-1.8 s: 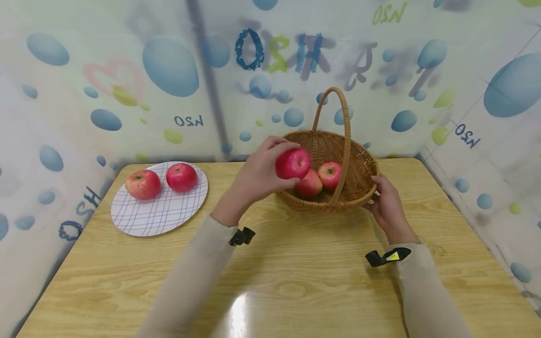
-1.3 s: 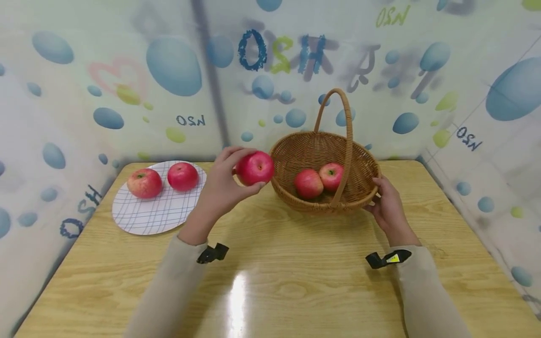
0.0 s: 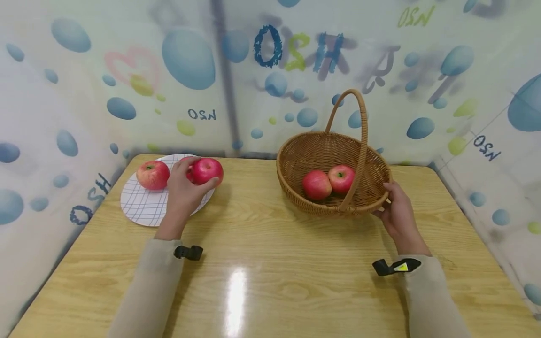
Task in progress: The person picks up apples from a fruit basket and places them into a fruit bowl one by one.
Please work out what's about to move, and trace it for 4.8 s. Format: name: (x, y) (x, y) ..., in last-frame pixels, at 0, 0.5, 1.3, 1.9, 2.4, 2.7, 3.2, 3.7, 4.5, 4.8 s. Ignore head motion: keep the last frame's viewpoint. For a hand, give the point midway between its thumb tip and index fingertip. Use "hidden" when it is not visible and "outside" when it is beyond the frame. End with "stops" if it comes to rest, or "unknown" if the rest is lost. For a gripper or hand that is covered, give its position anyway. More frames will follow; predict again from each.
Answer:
deep red apple: (207, 172) (200, 180) (195, 185) stops
left hand: (204, 167) (197, 174) (189, 178) (187, 178) (206, 163) (268, 158) (316, 163) (327, 176) (323, 180) (324, 180)

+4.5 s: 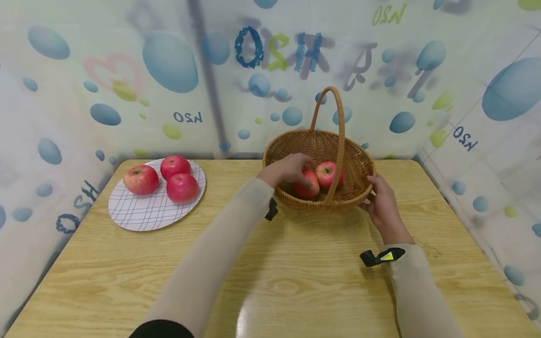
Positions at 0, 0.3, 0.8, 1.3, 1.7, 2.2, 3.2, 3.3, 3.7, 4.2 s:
red-yellow apple: (306, 184) (306, 184) (305, 178) (300, 162) (273, 153) (223, 163) (170, 176) (164, 181) (140, 191) (139, 196)
left hand: (310, 177) (310, 177) (309, 173) (300, 157) (272, 149) (218, 158) (161, 172) (154, 176) (128, 183) (127, 190)

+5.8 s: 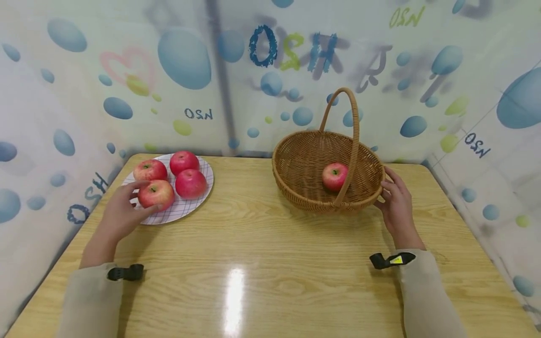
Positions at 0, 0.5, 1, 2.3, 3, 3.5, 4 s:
left hand: (150, 193) (170, 172) (255, 156) (344, 169) (342, 176) (339, 181) (336, 180)

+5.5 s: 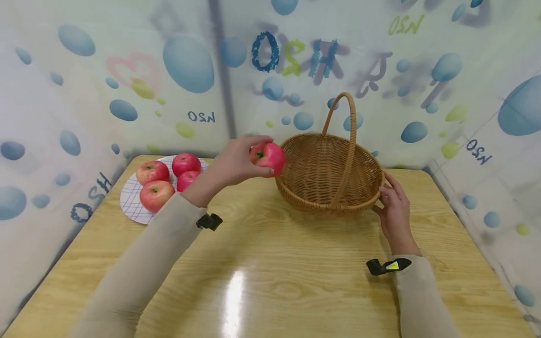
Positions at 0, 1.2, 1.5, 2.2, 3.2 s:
red apple with yellowish top: (267, 159) (149, 166) (131, 172) (125, 186) (128, 191)
left hand: (269, 156) (150, 159) (132, 165) (123, 178) (123, 180)

